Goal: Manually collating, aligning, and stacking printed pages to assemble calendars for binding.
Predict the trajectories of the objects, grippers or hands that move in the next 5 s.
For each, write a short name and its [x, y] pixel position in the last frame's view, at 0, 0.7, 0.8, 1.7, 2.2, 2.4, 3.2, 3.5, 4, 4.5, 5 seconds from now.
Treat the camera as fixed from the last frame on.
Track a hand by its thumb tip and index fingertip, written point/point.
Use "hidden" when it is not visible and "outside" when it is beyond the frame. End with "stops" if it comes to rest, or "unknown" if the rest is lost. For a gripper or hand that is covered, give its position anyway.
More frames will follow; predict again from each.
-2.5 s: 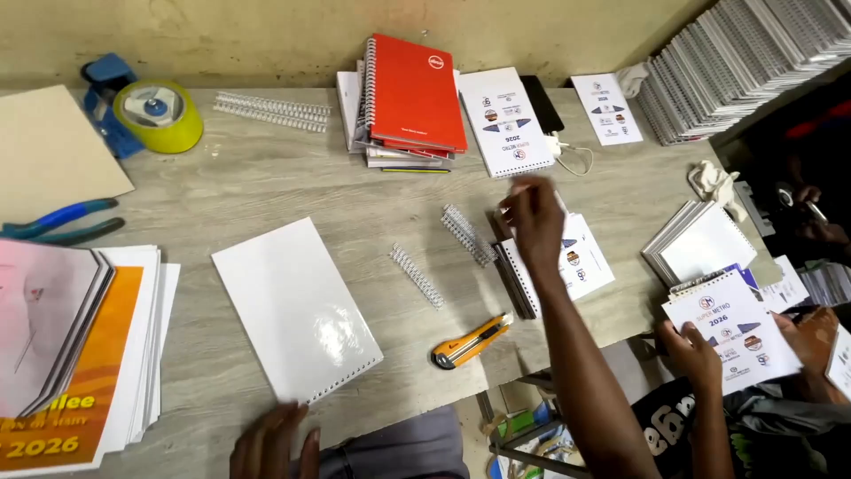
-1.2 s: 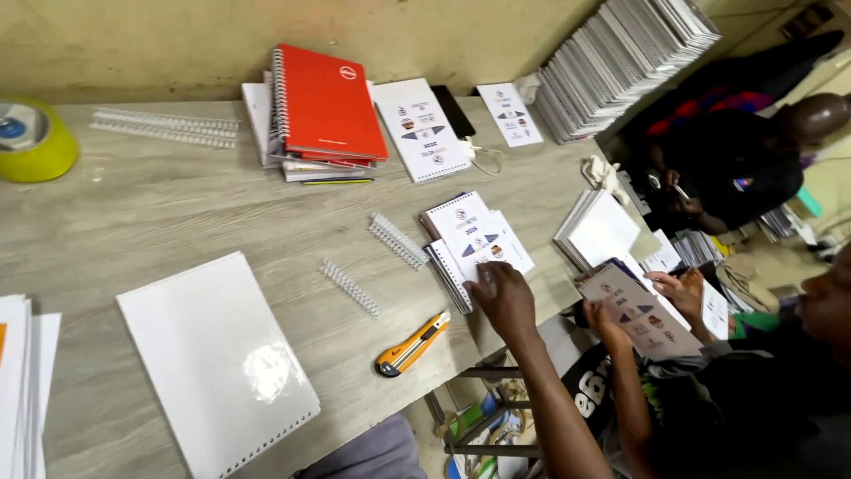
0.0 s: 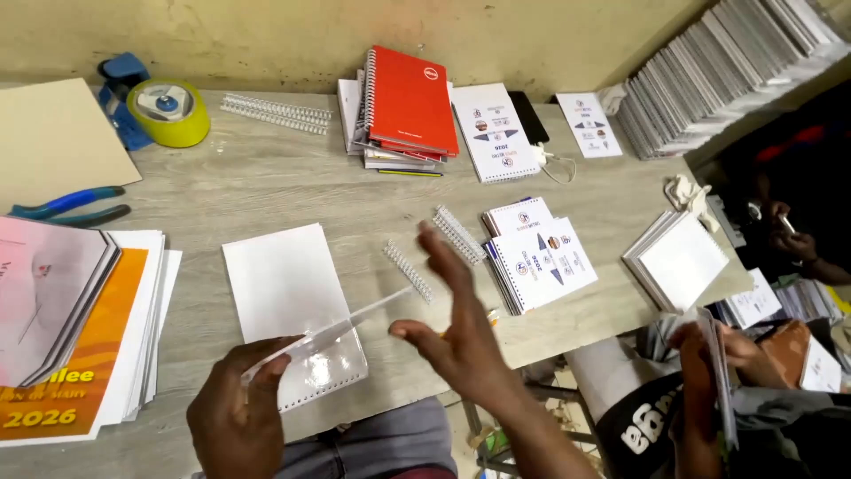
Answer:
printed 2026 calendar page set: [330, 333] [216, 338] [230, 333] [267, 357] [317, 353] [319, 357] [302, 366] stops
white punched backing board: [293, 306] [290, 301] [293, 287] [283, 280] [324, 342] [327, 349] [281, 281] stops
white wire binding coil: [408, 270] [408, 270] [408, 270] [408, 270] [408, 270] [408, 270] [408, 270] [409, 263] [423, 267] [437, 272] [315, 455]
left hand: [277, 355]/[282, 342] [232, 369]/[173, 336] [263, 359]/[214, 324] [260, 383]/[175, 357] [291, 369]/[281, 350] [294, 376]/[289, 366] [286, 443]/[302, 443] [289, 446]/[303, 443] [289, 444]/[303, 441] [292, 445]/[307, 443] outside/[303, 468]
right hand: [389, 329]/[432, 234] [341, 394]/[342, 361] [350, 380]/[338, 354] [334, 370]/[326, 347] [334, 353]/[334, 353] [338, 354]/[340, 355] [367, 341]/[359, 345] [414, 277]/[415, 265] [433, 259]/[434, 250] [427, 276]/[429, 267] [315, 452]/[306, 447]

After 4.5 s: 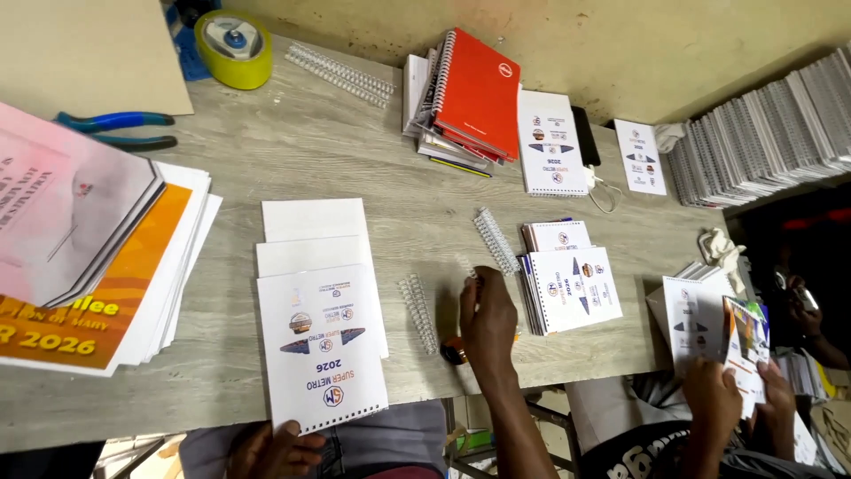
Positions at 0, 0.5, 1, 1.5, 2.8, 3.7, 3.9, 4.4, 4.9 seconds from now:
white wire binding coil: [472, 277] [314, 436] [313, 432] [339, 421] [314, 433] stops
left hand: [294, 420]/[306, 420] [300, 469]/[298, 445] [294, 440]/[303, 432] [302, 435]/[312, 434] [273, 425]/[284, 446] [298, 432]/[298, 429] [297, 422]/[298, 440] [297, 427]/[300, 435] [311, 426]/[317, 459]
right hand: [472, 282]/[474, 272] [324, 437]/[318, 432] [323, 452]/[308, 444] [327, 435]/[331, 429] [325, 432]/[320, 436] [351, 418]/[343, 435] [345, 431]/[342, 435] [348, 428]/[345, 431] [346, 423]/[339, 431]

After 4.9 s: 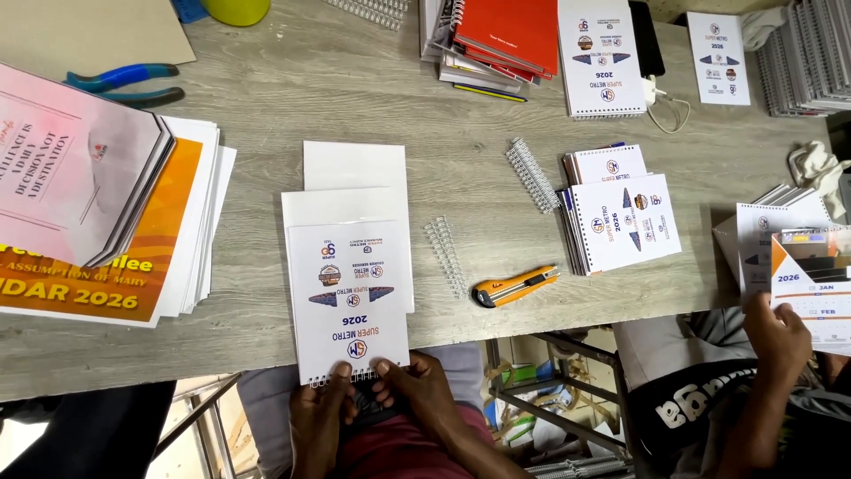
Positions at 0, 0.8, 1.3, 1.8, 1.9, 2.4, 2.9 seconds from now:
white wire binding coil: [356, 375] [359, 374] [370, 380] [398, 378] [395, 377] [384, 374] [380, 384]
left hand: [346, 366]/[355, 396] [345, 369]/[349, 368] [354, 381]/[355, 388] unknown
right hand: [378, 364]/[374, 371] [379, 363]/[371, 377] [386, 363]/[384, 376] [381, 376]/[383, 376] [384, 373]/[386, 380] [396, 369]/[390, 371] [396, 370]/[392, 364]

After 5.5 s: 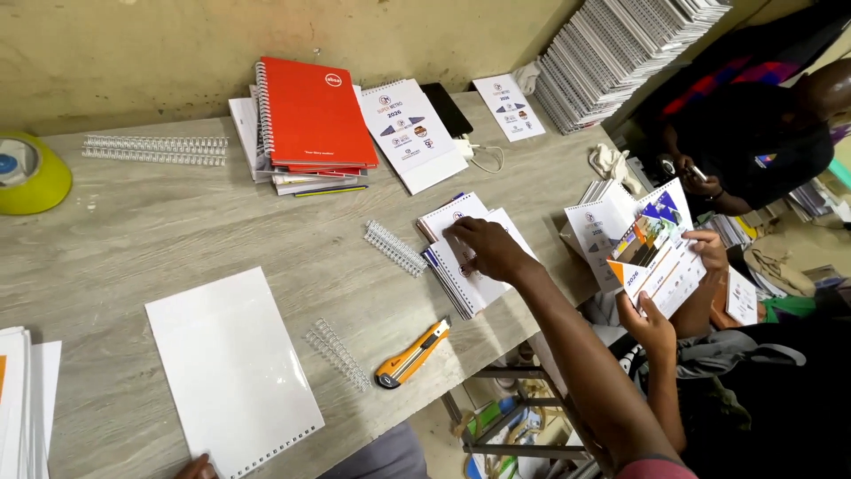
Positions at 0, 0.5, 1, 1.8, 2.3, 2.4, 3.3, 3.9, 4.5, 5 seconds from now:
printed 2026 calendar page set: [489, 266] [490, 266] [467, 308] [237, 447] [106, 443] [123, 453] [229, 477] outside [242, 441] [244, 445]
white punched backing board: [235, 371] [235, 371] [235, 371] [235, 371] [226, 359] [236, 379] [218, 357] [287, 456] [202, 351] [204, 354]
white wire binding coil: [339, 354] [339, 354] [339, 354] [339, 354] [339, 354] [339, 354] [339, 354] [339, 354] [339, 354] [317, 347]
right hand: [470, 266]/[449, 232] [473, 267]/[454, 235] [442, 307]/[431, 276] [275, 424]/[268, 400] outside/[269, 449] outside/[272, 472] outside/[290, 453] [295, 462]/[285, 413] [292, 453]/[295, 422] [320, 384]/[320, 373]

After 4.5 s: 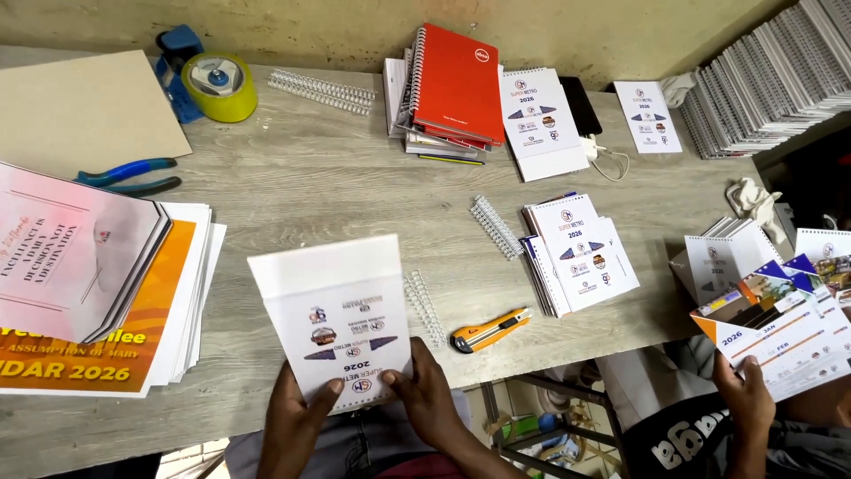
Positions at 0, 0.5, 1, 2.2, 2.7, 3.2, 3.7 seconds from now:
printed 2026 calendar page set: [346, 346] [334, 357] stops
white punched backing board: [326, 266] [316, 274] [317, 278] [309, 275] [313, 270] stops
white wire binding coil: [424, 307] [412, 293] [419, 273] [331, 435] [344, 428] stops
white wire binding coil: [419, 310] [419, 310] [414, 280] [435, 297] stops
left hand: [340, 386]/[325, 354] [312, 434]/[318, 426] [315, 434]/[321, 426] [313, 444]/[324, 442] [310, 434]/[317, 449] [307, 433]/[313, 460] [317, 432]/[323, 432]
right hand: [385, 368]/[386, 347] [420, 320]/[416, 313] [429, 288]/[439, 284] [333, 460]/[326, 458] [347, 425]/[343, 433] [364, 422]/[362, 424] [360, 419]/[358, 426]

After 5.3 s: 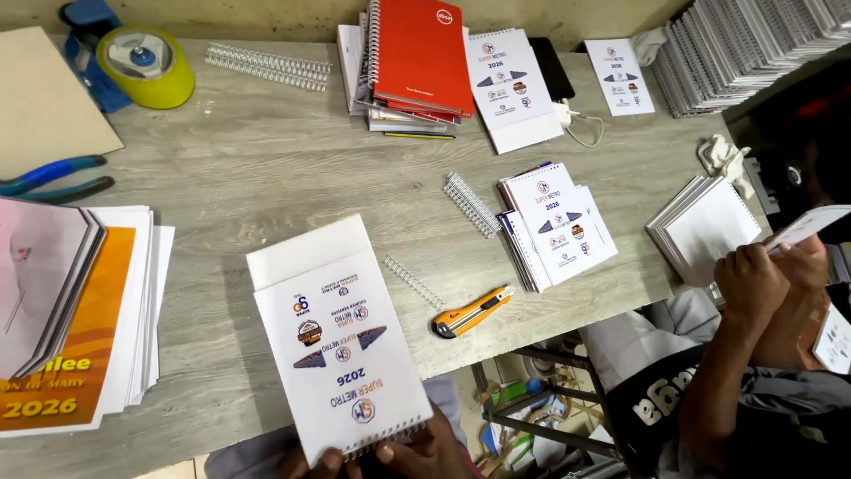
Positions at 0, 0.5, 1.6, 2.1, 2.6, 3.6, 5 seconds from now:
printed 2026 calendar page set: [342, 351] [567, 129] [543, 88] stops
white punched backing board: [310, 250] [549, 51] [522, 35] stops
white wire binding coil: [376, 442] [576, 202] [562, 136] stops
stack of white backing boards: [705, 229] [705, 229] [719, 228] [715, 236] [707, 239] [714, 260] hidden
left hand: [343, 429]/[357, 443] [311, 371]/[316, 355] unknown
right hand: [380, 447]/[381, 398] [579, 194]/[588, 188] [720, 255]/[726, 283] [793, 276]/[795, 283] [686, 256]/[700, 292] [688, 300]/[683, 313] [453, 361]/[431, 288]

